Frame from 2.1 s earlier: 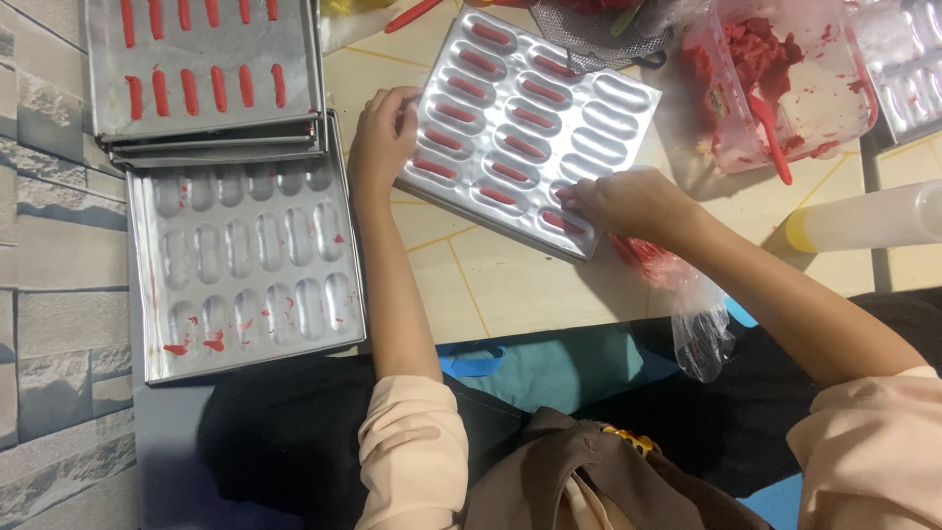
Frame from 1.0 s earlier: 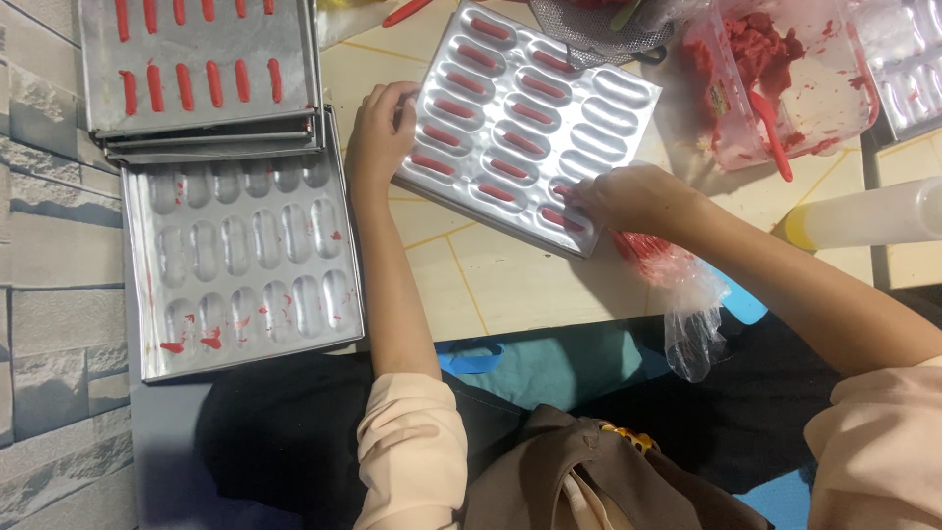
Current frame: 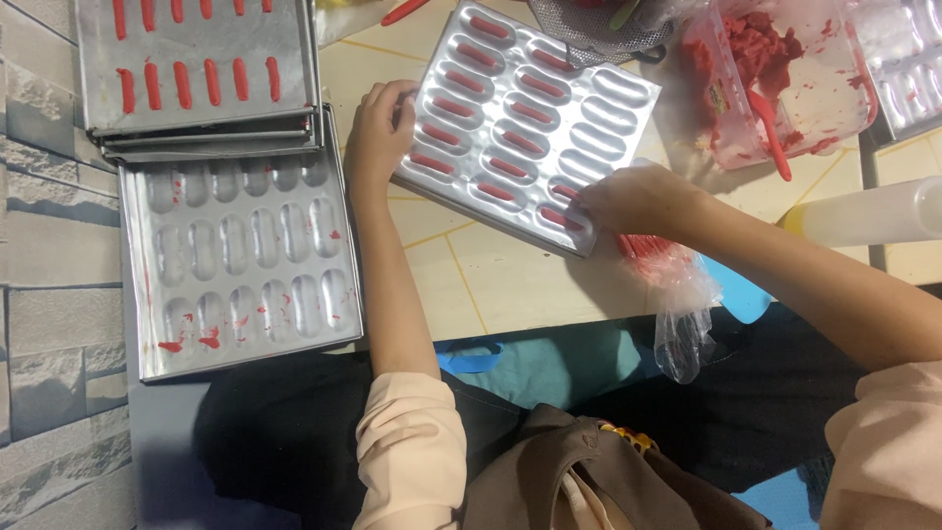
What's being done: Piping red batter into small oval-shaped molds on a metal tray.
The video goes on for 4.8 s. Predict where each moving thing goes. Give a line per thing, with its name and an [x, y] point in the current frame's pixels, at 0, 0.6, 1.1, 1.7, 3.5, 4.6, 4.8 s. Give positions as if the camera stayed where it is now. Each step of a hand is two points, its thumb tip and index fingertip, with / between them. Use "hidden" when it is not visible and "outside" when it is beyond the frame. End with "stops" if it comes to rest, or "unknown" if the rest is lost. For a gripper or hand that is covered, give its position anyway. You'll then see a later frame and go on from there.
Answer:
clear piping bag of red batter: [652, 255] [654, 256] [653, 258] [654, 256] [638, 217] [648, 211] [647, 216]
blue plastic scraper: [739, 291] [739, 291] [739, 291] [739, 291] [739, 291] [739, 279] [745, 269]
left hand: [408, 108]/[416, 89] [409, 109]/[416, 89] [408, 108]/[416, 90] [409, 107]/[417, 89] [630, 272]/[641, 246] [613, 263]/[636, 239] [613, 262]/[637, 248]
right hand: [598, 202]/[593, 200] [604, 203]/[586, 202] [602, 205]/[588, 207] [616, 203]/[592, 196] [678, 229]/[689, 193] [724, 316]/[730, 244] [767, 287]/[751, 255]

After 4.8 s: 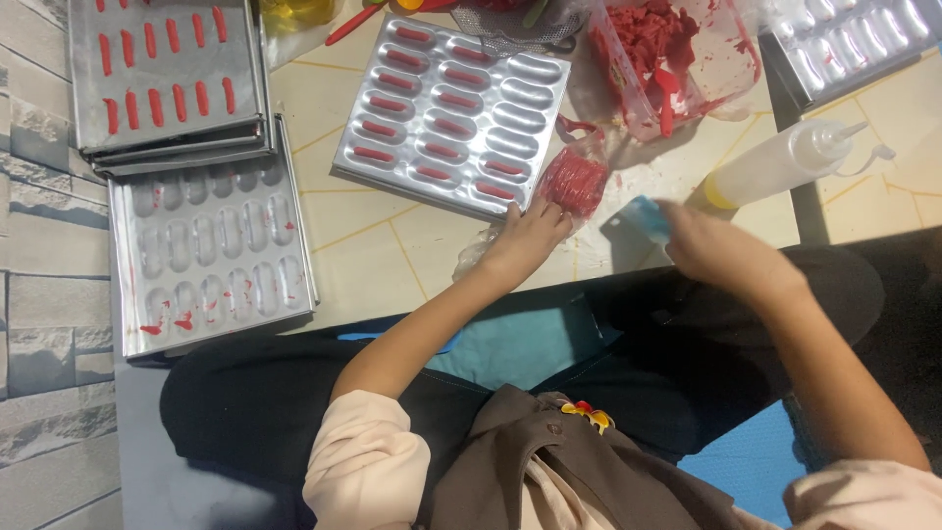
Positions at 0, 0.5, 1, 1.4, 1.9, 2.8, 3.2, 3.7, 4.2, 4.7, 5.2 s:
clear piping bag of red batter: [571, 187] [576, 195] [570, 190] [564, 185] [573, 192] [572, 177] [574, 166] [563, 192] [571, 173] [562, 168] [565, 163]
blue plastic scraper: [648, 221] [568, 148] [555, 147] [555, 148] [586, 169] [558, 182] [560, 178] [589, 195] [569, 186] [567, 180] [569, 177]
left hand: [546, 234]/[566, 218] [545, 233]/[550, 239] [542, 234]/[553, 232] [554, 230]/[556, 234] [555, 231]/[551, 238] [560, 238]/[552, 245] [562, 236]/[556, 245] [543, 234]/[554, 218] [554, 219]/[561, 202] [561, 222]/[558, 232] [561, 222]/[558, 229]
right hand: [684, 240]/[664, 210] [597, 156]/[603, 144] [589, 147]/[590, 139] [581, 159]/[577, 152] [635, 164]/[623, 153] [599, 204]/[582, 192] [594, 194]/[582, 183] [632, 188]/[615, 174] [612, 211]/[584, 189] [595, 196]/[569, 185] [590, 191]/[569, 179]

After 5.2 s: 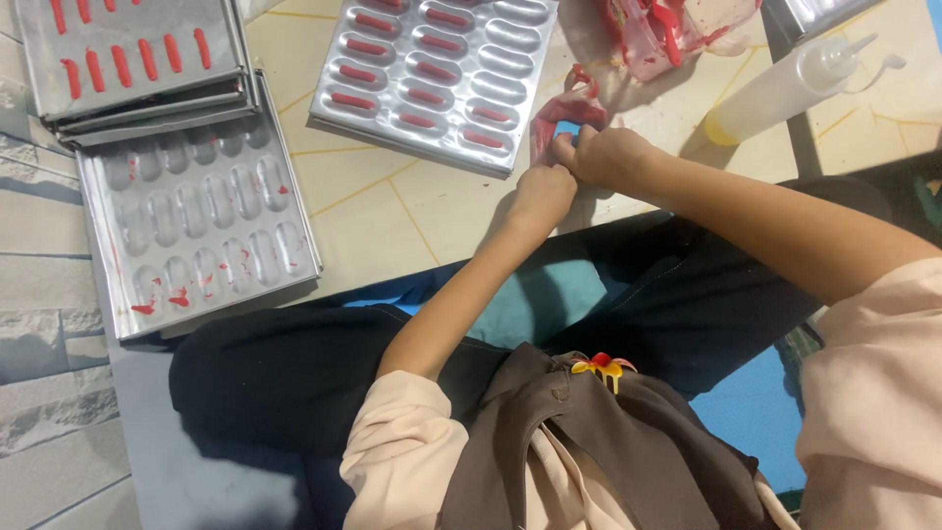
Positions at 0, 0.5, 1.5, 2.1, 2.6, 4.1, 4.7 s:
clear piping bag of red batter: [559, 121] [557, 137] [562, 152] [562, 147] [566, 157] [562, 124] [559, 115]
blue plastic scraper: [567, 132] [576, 125] [559, 110] [550, 112] [540, 126] [572, 136] [571, 120]
left hand: [558, 182]/[555, 190] [559, 199]/[562, 193] [540, 188]/[539, 196] [541, 179]/[543, 182] [538, 203]/[541, 199] [557, 182]/[557, 188] [558, 183]/[561, 183]
right hand: [588, 147]/[567, 134] [590, 135]/[580, 126] [589, 112]/[583, 108] [574, 125]/[555, 109] [576, 105]/[562, 97] [588, 158]/[577, 141] [579, 136]/[565, 116]

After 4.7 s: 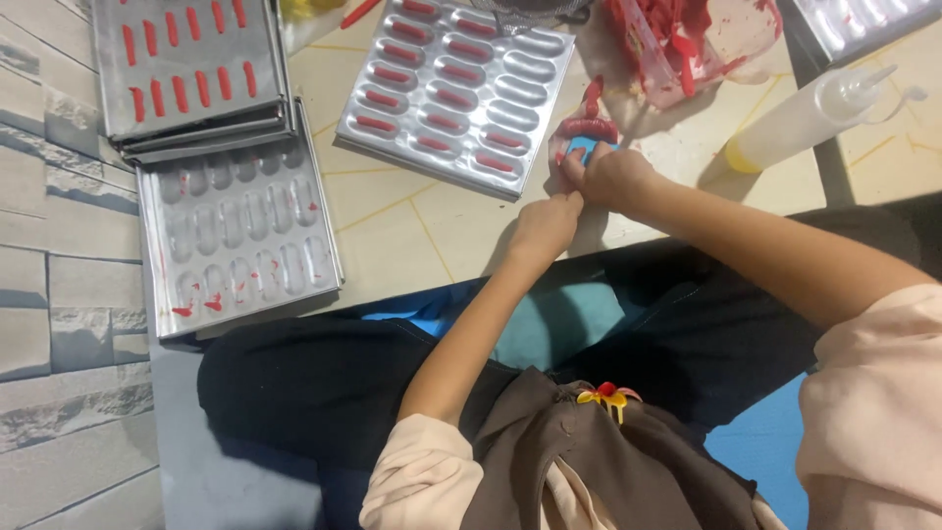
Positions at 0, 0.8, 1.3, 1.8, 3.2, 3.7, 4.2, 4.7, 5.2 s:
clear piping bag of red batter: [571, 143] [564, 175] [564, 175] [564, 175] [564, 175] [564, 175] [577, 177] [560, 190] [589, 148]
blue plastic scraper: [583, 147] [587, 152] [590, 157] [594, 157] [579, 164] [584, 161] [598, 142] [561, 155] [557, 147]
right hand: [591, 164]/[578, 144] [593, 172]/[574, 148] [593, 179]/[574, 154] [594, 180]/[578, 153] [574, 189]/[582, 182] [601, 189]/[569, 158] [630, 144]/[624, 138] [574, 166]/[560, 148] [573, 166]/[555, 145]

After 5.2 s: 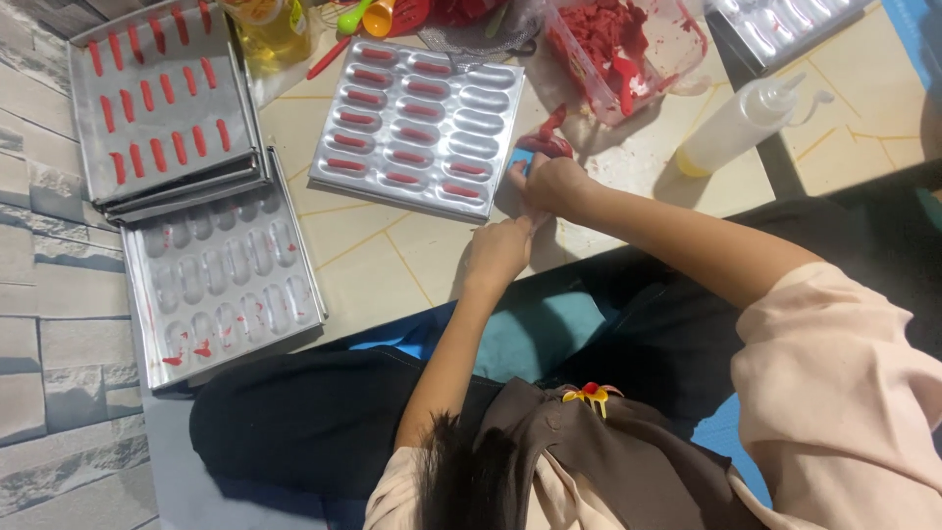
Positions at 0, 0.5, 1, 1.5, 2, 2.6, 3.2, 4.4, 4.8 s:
clear piping bag of red batter: [542, 155] [535, 202] [539, 198] [526, 151] [518, 145] [520, 179] [518, 168] [525, 147] [513, 158]
blue plastic scraper: [521, 159] [515, 150] [541, 132] [532, 171] [535, 164] [529, 160] [522, 144] [610, 154] [593, 159]
left hand: [522, 231]/[522, 234] [523, 241]/[521, 244] [506, 251]/[505, 243] [519, 223]/[517, 221] [533, 224]/[539, 224] [500, 232]/[505, 222] [526, 226]/[520, 216] [534, 202]/[536, 183] [518, 184]/[521, 165]
right hand: [539, 176]/[519, 158] [534, 170]/[515, 149] [563, 132]/[555, 123] [561, 182]/[535, 170] [546, 181]/[524, 172] [547, 177]/[531, 159] [553, 148]/[537, 132] [623, 164]/[624, 131] [588, 184]/[587, 161]

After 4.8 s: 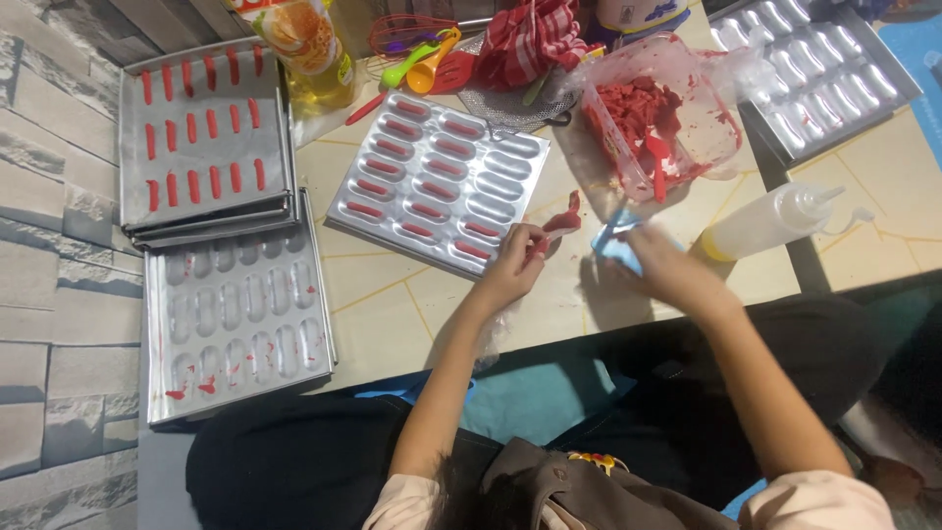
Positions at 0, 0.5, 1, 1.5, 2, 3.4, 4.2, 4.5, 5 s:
clear piping bag of red batter: [542, 243] [537, 266] [548, 284] [551, 282] [554, 292] [551, 294] [546, 292] [555, 288] [558, 277]
left hand: [541, 259]/[545, 240] [520, 265]/[529, 238] [525, 258]/[552, 255] [537, 245]/[568, 279] [549, 271]/[566, 286] [547, 273]/[558, 285] [542, 268]/[558, 277] [540, 264]/[561, 273] [548, 282]/[557, 266]
right hand: [612, 267]/[612, 244] [576, 237]/[532, 245] [562, 236]/[545, 235] [559, 243]/[526, 222] [545, 235]/[536, 239] [559, 209]/[556, 243] [564, 202]/[558, 229] [606, 182]/[564, 206] [584, 172]/[583, 207]

